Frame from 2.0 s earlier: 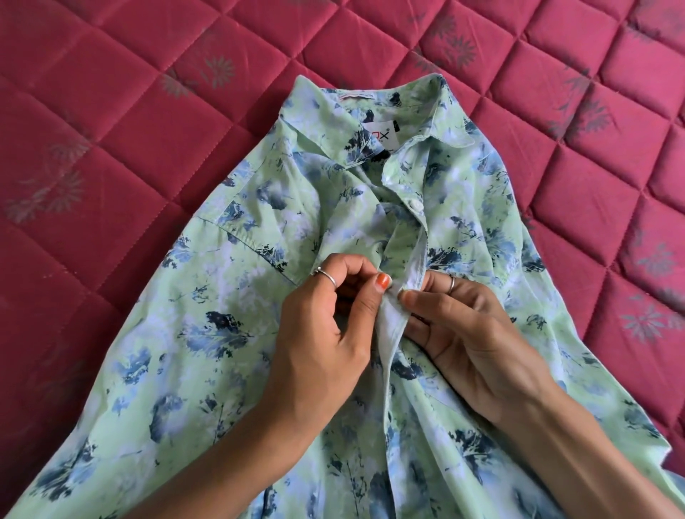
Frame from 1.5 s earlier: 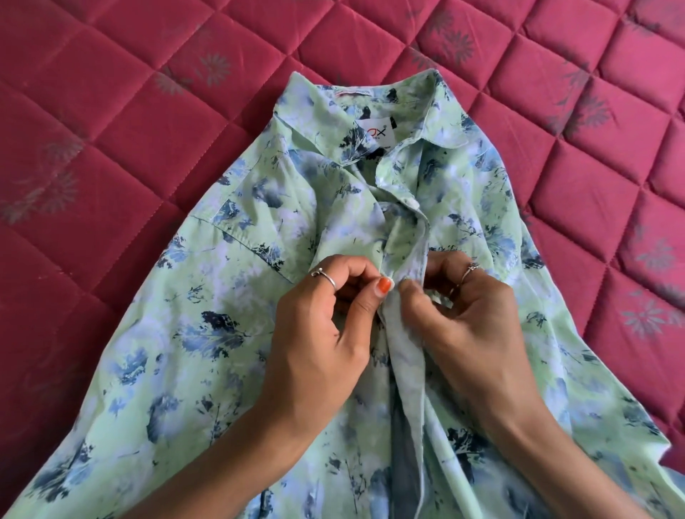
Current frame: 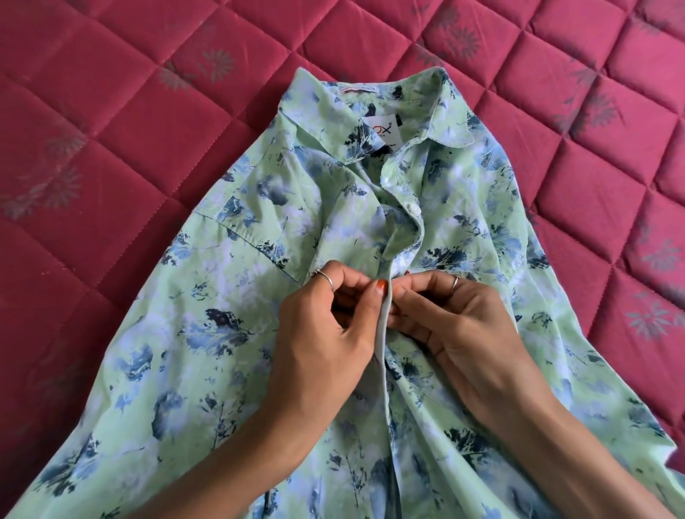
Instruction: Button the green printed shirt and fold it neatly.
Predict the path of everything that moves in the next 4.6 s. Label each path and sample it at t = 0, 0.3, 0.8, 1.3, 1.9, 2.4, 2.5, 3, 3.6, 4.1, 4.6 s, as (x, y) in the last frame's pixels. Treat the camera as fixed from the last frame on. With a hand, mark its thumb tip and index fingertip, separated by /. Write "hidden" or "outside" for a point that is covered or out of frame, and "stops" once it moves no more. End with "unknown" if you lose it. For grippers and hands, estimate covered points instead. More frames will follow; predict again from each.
green floral print shirt: (375, 332) (374, 331) (376, 337) (370, 336) (371, 345) (387, 395) (388, 412) outside outside outside outside
left hand: (387, 282)/(382, 293) (376, 285)/(381, 296) (390, 279)/(390, 295) (375, 277)/(378, 298) (374, 271)/(371, 296) (382, 283)/(389, 326) (379, 285)/(392, 334) (431, 386)/(429, 422) unknown
right hand: (398, 295)/(383, 296) (386, 289)/(386, 296) (383, 297)/(385, 306) (380, 300)/(385, 307) (380, 293)/(383, 297) (393, 303)/(390, 292) (397, 308)/(393, 299) (462, 415)/(460, 444) unknown

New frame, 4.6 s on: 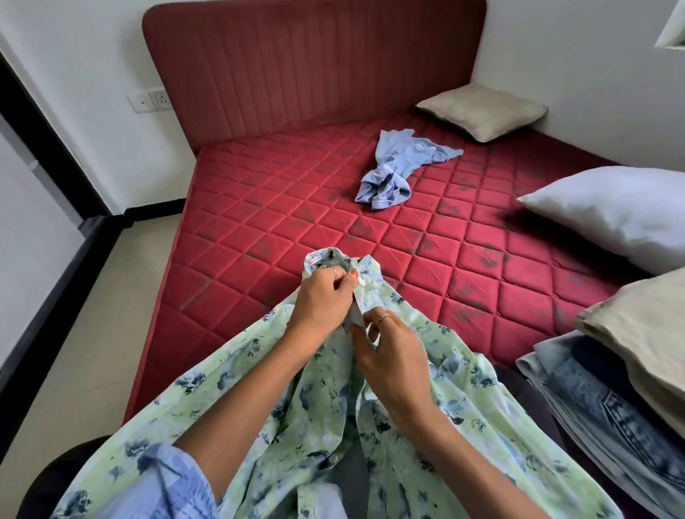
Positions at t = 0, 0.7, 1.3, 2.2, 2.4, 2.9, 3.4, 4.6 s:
green floral print shirt: (342, 385) (363, 402) (358, 391) (339, 406) (344, 409) (352, 410) (358, 401) (376, 480)
left hand: (353, 270)/(341, 297) (369, 354)/(355, 347) (337, 337)/(346, 354) (313, 342)/(320, 349) (319, 369)/(334, 341) (346, 399)/(345, 378) (342, 383)/(344, 383) (385, 387)/(393, 385)
right hand: (354, 323)/(362, 329) (389, 349)/(389, 362) (390, 363)/(398, 375) (360, 387)/(374, 386) (364, 377)/(374, 368) (372, 381)/(374, 387) (381, 372)/(384, 386) (421, 369)/(429, 379)

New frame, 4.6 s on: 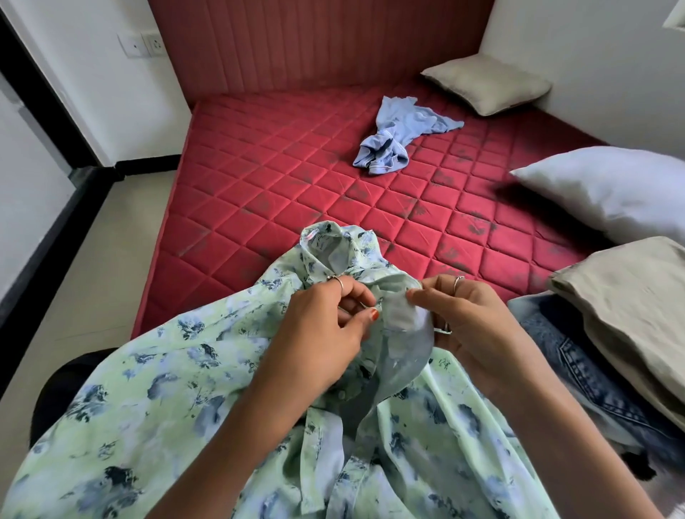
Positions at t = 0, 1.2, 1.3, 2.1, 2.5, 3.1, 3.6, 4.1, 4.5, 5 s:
green floral print shirt: (359, 380) (348, 373) (348, 374) (346, 384) (346, 384) (345, 386) (351, 389) (355, 392) (352, 382) (349, 376)
left hand: (371, 308)/(378, 306) (371, 297)/(372, 290) (371, 298)/(372, 289) (367, 308)/(368, 299) (362, 308)/(368, 306) (365, 307)/(366, 313) (358, 310)/(341, 304) (358, 299)/(346, 300) (355, 296)/(336, 302) (366, 297)/(356, 314)
right hand: (403, 296)/(409, 303) (371, 293)/(378, 295) (371, 296)/(374, 296) (381, 293)/(386, 335) (370, 307)/(367, 316) (362, 326)/(366, 330) (365, 332)/(367, 333) (369, 317)/(378, 323) (368, 313)/(368, 317) (372, 313)/(383, 318)

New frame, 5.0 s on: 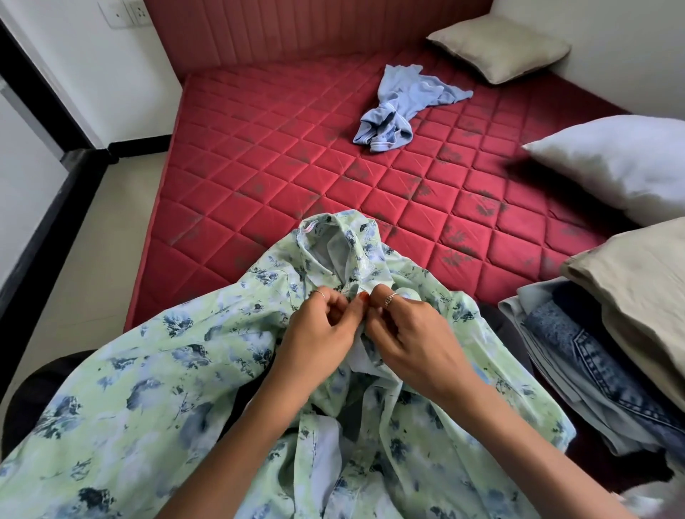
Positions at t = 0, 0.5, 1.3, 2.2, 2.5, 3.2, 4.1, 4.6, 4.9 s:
green floral print shirt: (345, 380) (349, 375) (336, 370) (340, 366) (326, 367) (322, 368) (340, 400) (347, 403) (348, 403)
left hand: (364, 293)/(353, 311) (365, 280)/(380, 299) (383, 245)/(361, 282) (341, 312)/(333, 326) (307, 282)/(305, 303) (310, 259)/(307, 291) (362, 352)/(365, 351) (358, 355)/(371, 347) (371, 358)/(373, 355)
right hand: (369, 312)/(382, 318) (368, 298)/(377, 318) (368, 326)/(378, 331) (437, 312)/(432, 314) (432, 299)/(441, 296) (347, 335)/(358, 356) (367, 368)/(377, 350) (378, 362)/(370, 362) (370, 366)/(365, 364)

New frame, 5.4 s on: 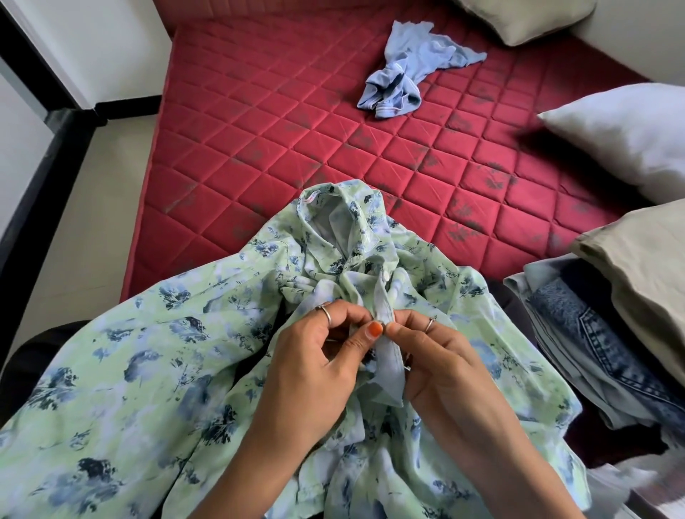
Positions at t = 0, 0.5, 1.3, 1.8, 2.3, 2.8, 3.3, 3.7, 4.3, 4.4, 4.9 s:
green floral print shirt: (359, 380) (353, 376) (347, 373) (338, 376) (339, 377) (346, 378) (346, 380) (355, 380) (352, 378) (348, 379) (341, 385)
left hand: (380, 327)/(383, 327) (399, 319)/(390, 322) (364, 330)/(376, 315) (359, 326)/(366, 310) (361, 321)/(364, 306) (365, 319)/(365, 311) (368, 326)/(369, 303) (366, 325)/(378, 307) (362, 311)/(358, 312) (359, 309)/(355, 323) (352, 315)/(366, 326)
right hand: (376, 334)/(368, 330) (377, 333)/(371, 334) (381, 315)/(373, 325) (362, 322)/(368, 318) (360, 319)/(358, 327) (390, 314)/(362, 329) (372, 324)/(363, 329) (367, 322)/(366, 332) (351, 314)/(354, 325) (345, 316)/(348, 332) (346, 330)/(352, 330)

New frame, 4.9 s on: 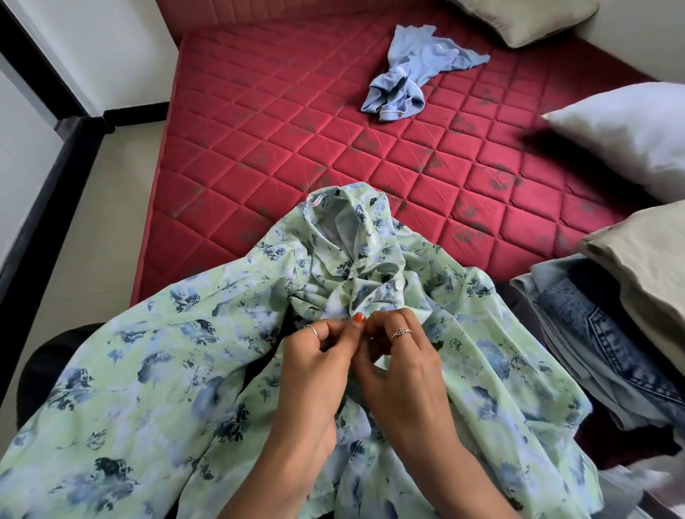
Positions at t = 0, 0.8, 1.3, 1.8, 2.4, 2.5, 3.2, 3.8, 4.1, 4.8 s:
green floral print shirt: (351, 385) (360, 381) (364, 384) (358, 377) (349, 367) (348, 367) (350, 359) (364, 383) (373, 388) (383, 388)
left hand: (361, 316)/(375, 327) (367, 306)/(366, 332) (370, 305)/(362, 340) (383, 301)/(365, 328) (387, 281)/(371, 314) (388, 272)/(373, 304) (418, 240)/(403, 262) (402, 335)/(407, 317) (424, 339)/(421, 326) (439, 321)/(422, 331)
right hand: (355, 331)/(361, 331) (362, 328)/(366, 330) (369, 324)/(379, 333) (377, 323)/(385, 325) (384, 304)/(387, 302) (390, 294)/(390, 294) (418, 323)/(421, 330) (442, 336)/(430, 335) (443, 334)/(433, 338) (454, 311)/(447, 324)

